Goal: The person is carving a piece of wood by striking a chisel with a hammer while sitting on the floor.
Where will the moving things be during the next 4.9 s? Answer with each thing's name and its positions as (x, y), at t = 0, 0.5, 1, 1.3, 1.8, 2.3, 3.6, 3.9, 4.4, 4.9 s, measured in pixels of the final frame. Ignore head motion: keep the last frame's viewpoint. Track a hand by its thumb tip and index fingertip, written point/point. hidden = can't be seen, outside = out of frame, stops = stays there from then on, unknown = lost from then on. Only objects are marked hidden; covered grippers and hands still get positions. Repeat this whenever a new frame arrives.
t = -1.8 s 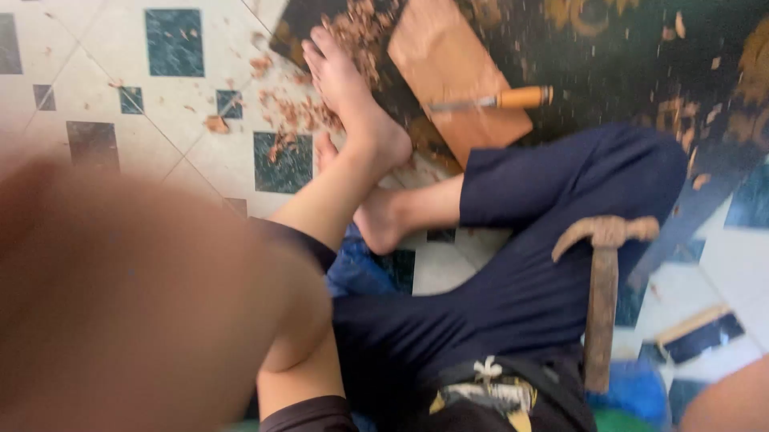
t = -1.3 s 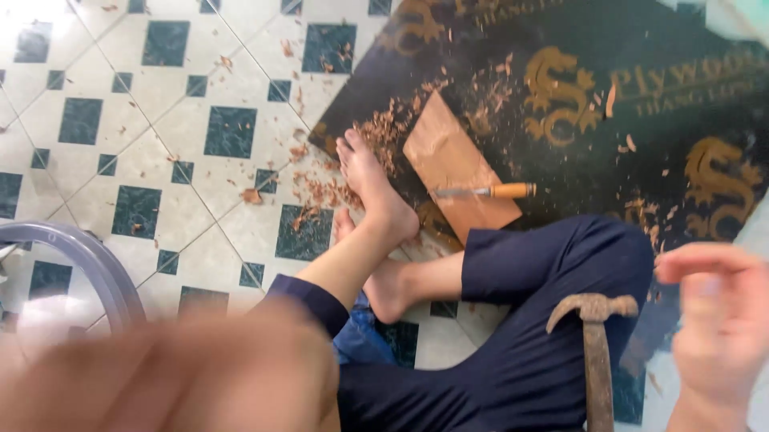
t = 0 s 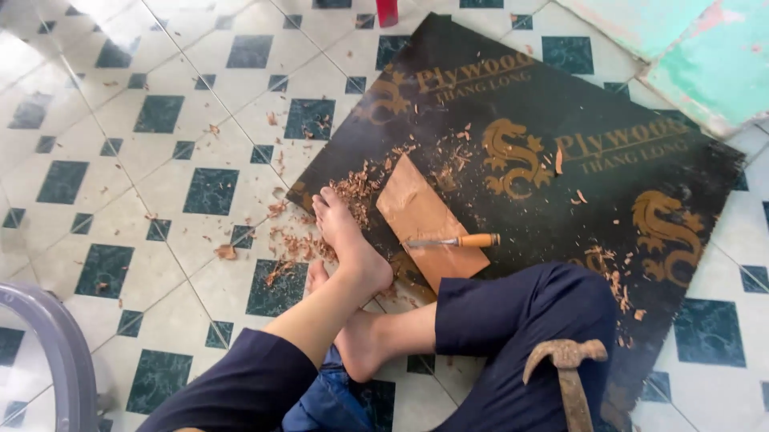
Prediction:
claw hammer: (572, 390) (572, 390) (572, 390) (572, 390) (572, 390) (572, 390) (572, 390) (572, 390) (572, 390) (576, 365)
left hand: (335, 201)/(320, 214) (328, 179)/(315, 189) (329, 186)/(318, 194) (322, 187)/(315, 192) (334, 176)/(321, 185) (336, 179)/(327, 187) (388, 188)/(328, 200) (380, 175)/(331, 196) (337, 168)/(313, 178) (437, 221)/(432, 221)
right hand: (350, 358)/(340, 350) (358, 356)/(338, 340) (353, 356)/(321, 332) (351, 359)/(314, 326) unknown

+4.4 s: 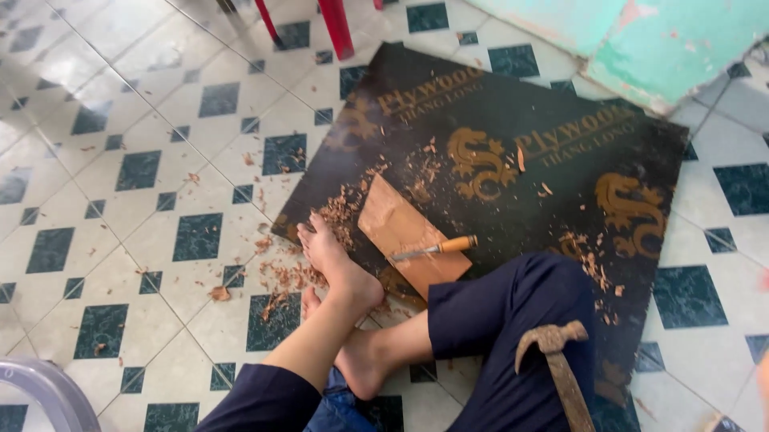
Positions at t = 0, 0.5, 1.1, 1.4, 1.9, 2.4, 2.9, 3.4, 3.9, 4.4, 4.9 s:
chisel with orange wooden handle: (435, 248) (435, 248) (435, 260) (424, 251) (411, 241) (408, 240) (410, 247) (407, 251) (403, 254) (402, 259) (397, 261)
claw hammer: (564, 377) (546, 356) (466, 226) (459, 214) (449, 224) (451, 238) (430, 237) (455, 237) (443, 240) (453, 241) (417, 253)
left hand: (325, 219)/(302, 230) (422, 263)/(418, 263) (468, 272)/(463, 256) (452, 265)/(447, 248) (447, 243)/(434, 242) (437, 238)/(429, 242) (437, 242)/(431, 244) (434, 247)/(429, 247) (430, 250)/(426, 251) (429, 258)/(425, 257) (425, 256)/(421, 258)

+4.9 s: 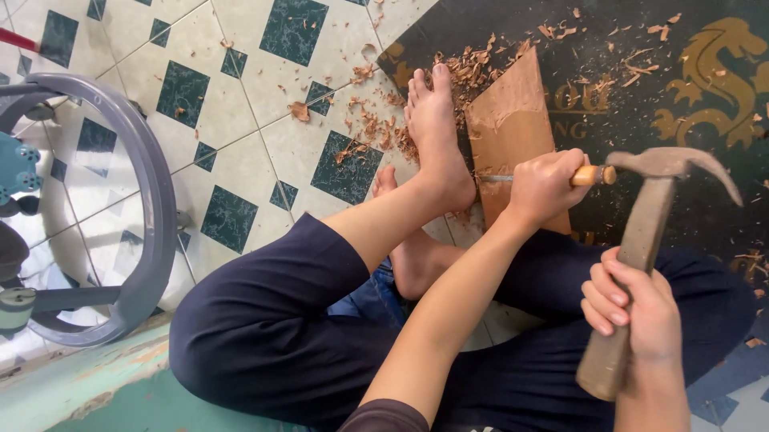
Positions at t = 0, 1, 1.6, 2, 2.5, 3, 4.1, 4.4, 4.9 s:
chisel with orange wooden handle: (549, 178) (544, 179) (545, 195) (547, 190) (557, 177) (556, 181) (547, 189) (549, 183) (546, 189)
claw hammer: (634, 262) (636, 276) (688, 281) (701, 290) (690, 293) (668, 285) (674, 290) (696, 291) (704, 279)
left hand: (582, 170)/(576, 172) (573, 170)/(569, 171) (604, 220)/(589, 187) (595, 187)/(582, 177) (602, 160)/(579, 170) (594, 163)/(581, 172) (581, 187)/(576, 185) (588, 174)/(579, 177) (584, 180)/(578, 184)
right hand: (614, 265)/(609, 261) (615, 283)/(612, 280) (717, 281)/(656, 285) (724, 290)/(666, 290) (687, 296)/(658, 303) (640, 293)/(636, 295) (647, 294)/(641, 299) (666, 300)/(659, 299) (670, 292)/(676, 287)

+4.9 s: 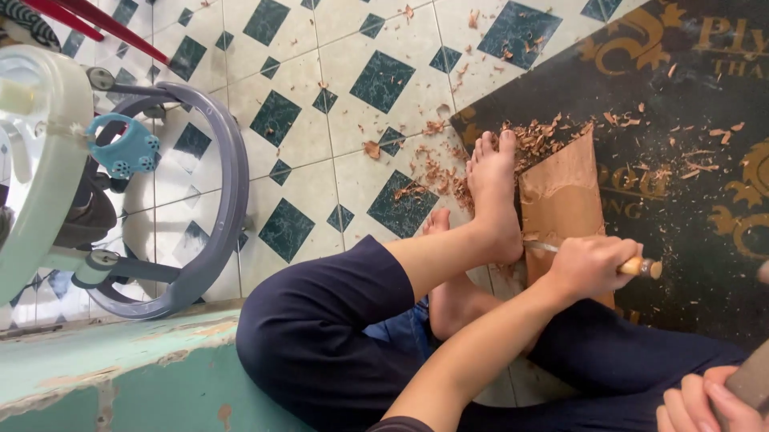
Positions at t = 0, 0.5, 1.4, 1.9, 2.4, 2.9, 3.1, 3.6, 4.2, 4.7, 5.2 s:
chisel with orange wooden handle: (594, 257) (591, 252) (513, 206) (524, 217) (527, 208) (542, 215) (524, 213) (522, 214) (517, 199) (519, 198) (519, 181)
claw hammer: (750, 378) (697, 345) (753, 321) (739, 351) (715, 349) (756, 337) (752, 320) (748, 323) (751, 332) (747, 332) (753, 336)
carved wooden board: (565, 216) (565, 216) (564, 217) (571, 226) (574, 219) (607, 228) (594, 225) (595, 223) (589, 227) stops
left hand: (633, 256)/(627, 258) (626, 260)/(629, 253) (542, 213)/(534, 213) (509, 154)/(497, 135) (565, 206)/(550, 211) (511, 138)/(494, 139) (551, 218)/(544, 213) (552, 227)/(543, 221) (545, 210)/(536, 208) (535, 211)/(525, 223) (536, 193)/(535, 196)
right hand: (712, 386)/(720, 381) (661, 361)/(653, 354) (749, 311)/(733, 316) (766, 307)/(749, 319) (758, 305)/(743, 299) (763, 311)/(747, 322) (744, 311)/(731, 315) (747, 309)/(730, 316) (746, 319)/(728, 326) (749, 322)/(727, 327) (755, 324)/(733, 330)

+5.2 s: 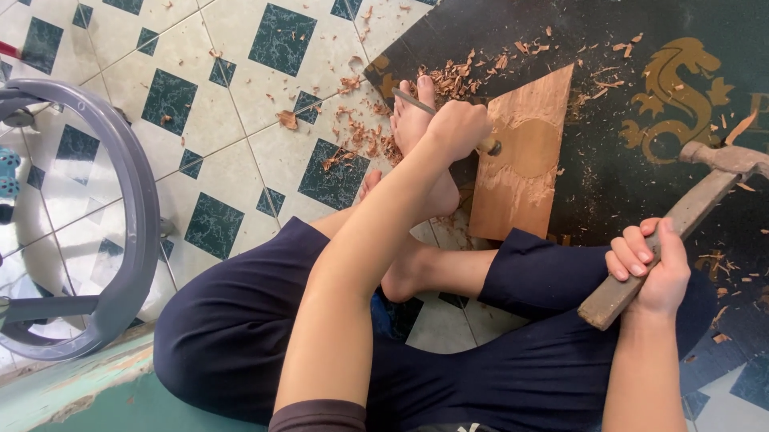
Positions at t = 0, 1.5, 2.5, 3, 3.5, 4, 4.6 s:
chisel with orange wooden handle: (448, 121) (462, 110) (513, 157) (555, 202) (573, 204) (571, 207) (566, 206)
claw hammer: (669, 234) (670, 234) (680, 260) (683, 273) (668, 267) (670, 304) (676, 305)
carved wooden board: (520, 158) (524, 155) (545, 187) (532, 170) stops
left hand: (466, 131)/(466, 135) (489, 106)/(492, 100) (555, 156)/(562, 163) (595, 197)/(577, 191) (617, 200)/(597, 201) (608, 201)/(600, 198) (601, 203)/(592, 203)
right hand: (671, 223)/(653, 232) (673, 225)/(654, 233) (673, 265)/(646, 272) (735, 275)/(677, 264) (710, 262)/(662, 257) (650, 308)/(640, 299) (654, 310)/(652, 310)

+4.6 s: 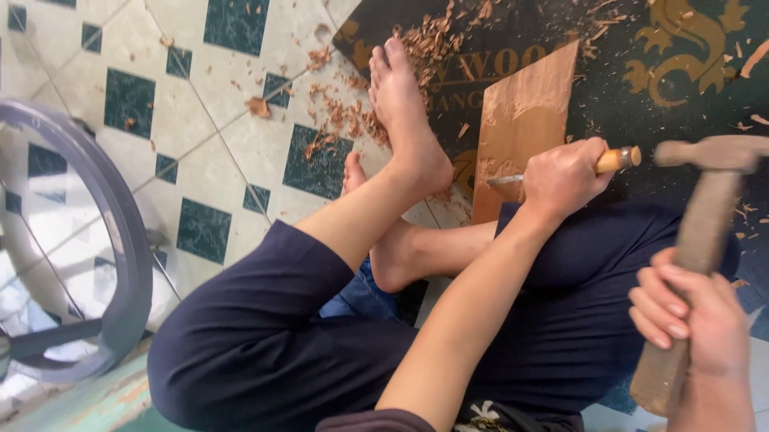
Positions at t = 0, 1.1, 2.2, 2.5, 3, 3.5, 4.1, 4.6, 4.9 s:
chisel with orange wooden handle: (565, 168) (552, 175) (563, 193) (565, 190) (560, 189) (541, 188) (563, 199) stops
claw hammer: (693, 264) (715, 266) (746, 307) (667, 295) (666, 292) (660, 290) (737, 327) (765, 351) (706, 333)
left hand: (603, 159)/(592, 161) (592, 169)/(576, 173) (601, 192)/(589, 193) (601, 191)/(588, 190) (597, 191)/(584, 190) (575, 191)/(562, 191) (597, 206)/(589, 203) stops
right hand: (669, 271)/(667, 272) (689, 279)/(684, 281) (717, 310)/(705, 308) (650, 295)/(643, 299) (644, 295)/(636, 294) (636, 296)/(634, 291) (704, 333)/(697, 322) (727, 355)/(717, 344) (669, 339)/(664, 337)

